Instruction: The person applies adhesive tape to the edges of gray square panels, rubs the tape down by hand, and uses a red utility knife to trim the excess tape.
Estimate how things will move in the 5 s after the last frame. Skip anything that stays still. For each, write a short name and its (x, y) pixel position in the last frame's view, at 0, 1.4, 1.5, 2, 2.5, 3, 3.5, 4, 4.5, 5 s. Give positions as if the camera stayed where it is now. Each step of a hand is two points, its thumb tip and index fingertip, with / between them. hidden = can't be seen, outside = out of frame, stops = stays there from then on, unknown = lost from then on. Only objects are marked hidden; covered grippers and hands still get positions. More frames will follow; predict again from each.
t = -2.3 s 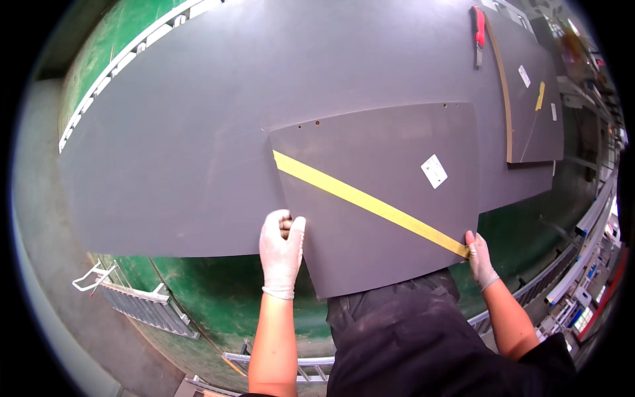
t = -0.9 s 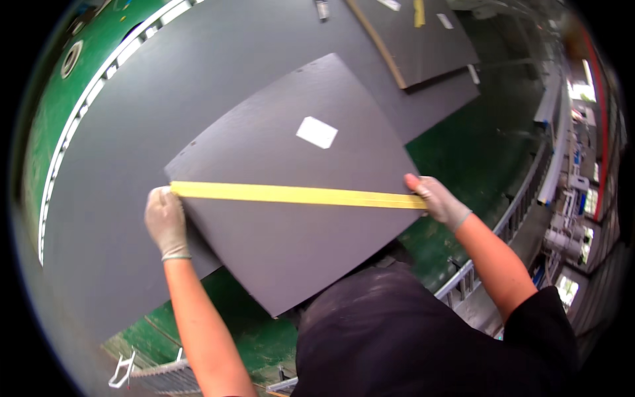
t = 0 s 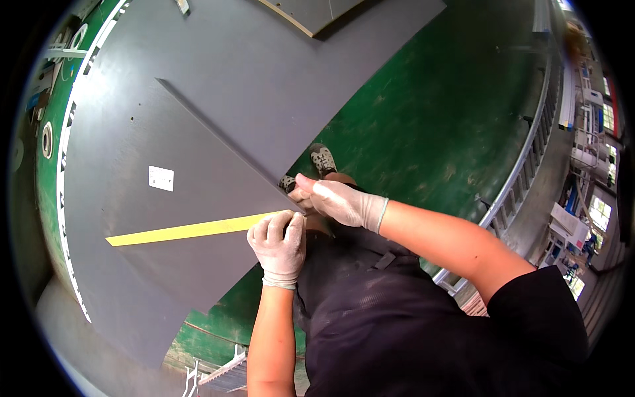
gray square panel with long yellow tape strip: (179, 206) (184, 206) (181, 213) (183, 208) (202, 192) (211, 208) (223, 190) (452, 95) (521, 42) outside
left hand: (301, 221)/(299, 214) (268, 239)/(256, 209) (264, 244)/(253, 213) (260, 235)/(259, 210) (194, 241)/(166, 236) (146, 237)/(146, 234) (143, 222)/(144, 199) outside unknown
right hand: (296, 176)/(279, 204) (296, 186)/(312, 193) (294, 187)/(309, 195) (293, 184)/(308, 193) (306, 190)/(314, 186) (329, 170)/(339, 183) (375, 201)/(372, 177) (492, 173)/(472, 157) (526, 128)/(509, 118) (558, 49)/(546, 46)

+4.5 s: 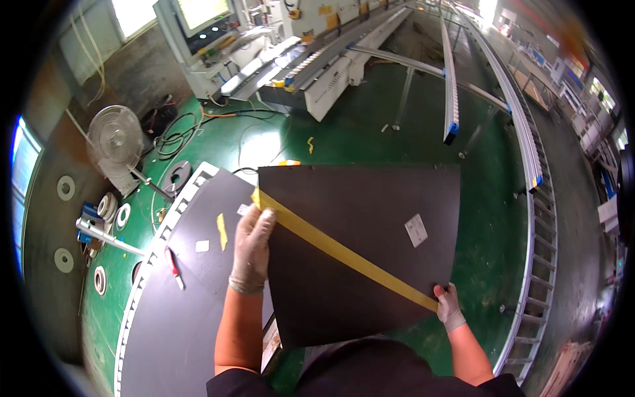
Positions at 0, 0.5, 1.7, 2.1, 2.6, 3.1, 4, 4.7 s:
gray square panel with long yellow tape strip: (355, 253) (363, 145) (319, 105) (315, 102) (314, 99) (312, 90) (297, 85) (296, 85)
left hand: (269, 211)/(279, 197) (262, 134)/(275, 135) (263, 88)/(261, 91) (275, 80)/(270, 83) (278, 75)/(278, 78) (278, 72)/(278, 73) (295, 73)/(289, 67) (294, 69)/(283, 67)
right hand: (436, 288)/(430, 280) (438, 177)/(438, 176) (370, 117)/(371, 126) (356, 119)/(364, 133) (350, 119)/(356, 134) (344, 109)/(348, 114) (320, 106)/(315, 113) (309, 61)/(310, 65)

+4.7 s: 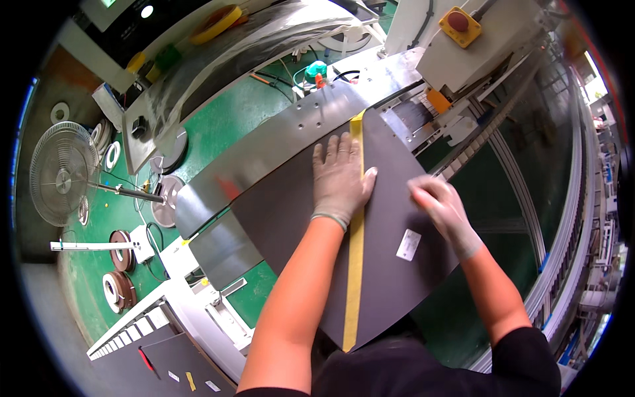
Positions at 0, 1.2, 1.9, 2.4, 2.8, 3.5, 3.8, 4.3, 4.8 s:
gray square panel with long yellow tape strip: (352, 228) (354, 229) (352, 233) (353, 239) (354, 236) (352, 234) (366, 224) (360, 224) (355, 225)
left hand: (373, 169)/(353, 139) (365, 174)/(347, 146) (367, 171)/(348, 142) (367, 171)/(349, 144) (364, 170)/(347, 137) (365, 168)/(345, 136) (372, 164)/(354, 132) (355, 168)/(342, 140) (353, 168)/(345, 145)
right hand: (415, 198)/(411, 194) (360, 130)/(355, 127) (363, 132)/(352, 125) (361, 126)/(361, 125) (358, 134)/(354, 125) (363, 127)/(351, 120) (375, 130)/(364, 123) (356, 136)/(352, 125) (344, 141)/(347, 141)

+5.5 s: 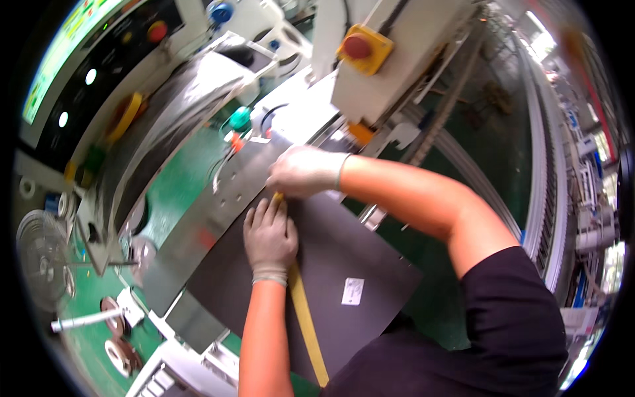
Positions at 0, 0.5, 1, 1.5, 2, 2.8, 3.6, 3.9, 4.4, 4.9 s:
gray square panel with long yellow tape strip: (303, 280) (299, 284) (297, 287) (297, 286) (302, 279) (296, 284) (316, 305) (271, 343) outside outside
small scrap of yellow tape: hidden (275, 200) (283, 186) (292, 172) (398, 201) hidden hidden hidden hidden hidden
left hand: (287, 218)/(280, 202) (278, 223)/(275, 208) (277, 223)/(272, 204) (275, 223)/(267, 206) (273, 223)/(266, 206) (266, 230)/(259, 217) (308, 374)/(311, 366) outside outside outside
right hand: (289, 191)/(286, 187) (290, 195)/(284, 189) (276, 201)/(274, 199) (301, 174)/(296, 173) (399, 201)/(398, 195) (382, 244)/(371, 252) (384, 266)/(379, 265) (353, 303)/(342, 295) (258, 394)/(261, 389) outside

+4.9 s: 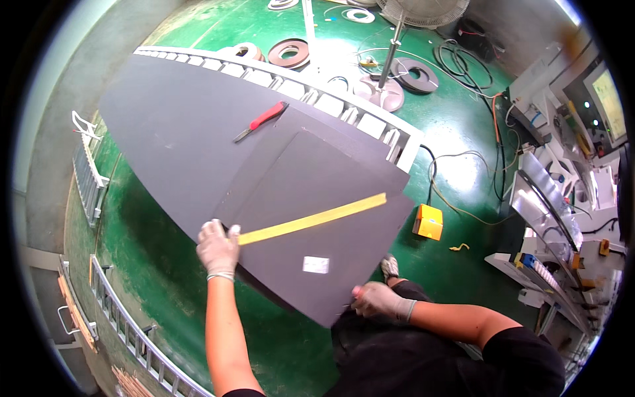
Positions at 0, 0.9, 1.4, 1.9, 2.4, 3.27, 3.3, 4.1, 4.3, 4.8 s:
gray square panel with long yellow tape strip: (313, 220) (298, 214) (291, 200) (287, 197) (265, 202) (277, 213) (277, 213) (279, 226) stops
red utility knife: (262, 120) (262, 120) (255, 127) (354, 119) (383, 203) (382, 194) (387, 198) (375, 231) (379, 230) (381, 229)
left hand: (236, 230)/(218, 232) (249, 187)/(228, 178) (384, 251)/(369, 228) (345, 273)/(334, 245) (223, 260)/(218, 262) (316, 263)/(299, 237) (316, 263)/(299, 237) (330, 250)/(303, 225) (329, 249)/(305, 225) (325, 250)/(309, 228)
right hand: (359, 290)/(361, 304) (347, 223)/(349, 227) (274, 122)/(270, 117) (360, 133)/(361, 134) (393, 223)/(393, 221) (391, 199)/(381, 190) (397, 203)/(385, 193) (394, 227)/(390, 216) (398, 225)/(395, 214) (399, 224)/(393, 215)

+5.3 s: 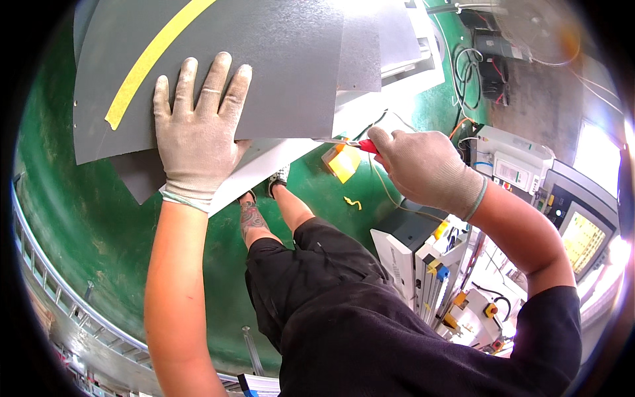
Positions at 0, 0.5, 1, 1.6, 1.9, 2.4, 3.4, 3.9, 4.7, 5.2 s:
gray square panel with long yellow tape strip: (198, 48) (198, 49) (201, 48) (196, 49) (194, 51) (216, 17) (195, 75) (216, 125) (458, 231) (410, 279)
red utility knife: (367, 146) (365, 146) (356, 142) (356, 140) (359, 110) (414, 154) outside outside outside hidden
left hand: (243, 127)/(245, 70) (244, 129)/(243, 68) (234, 131)/(241, 70) (241, 124)/(240, 64) (243, 125)/(240, 63) (227, 163)/(211, 151) (158, 200)/(167, 186) (136, 200)/(149, 191) (446, 128)/(415, 139) (451, 233)/(441, 221)
right hand: (385, 158)/(385, 139) (389, 161)/(385, 144) (367, 155)/(368, 143) (372, 153)/(370, 135) (367, 128)/(366, 115) (392, 160)/(388, 143) (294, 0)/outside (337, 123)/(337, 129) (415, 288)/(408, 270) (353, 301)/(337, 293)

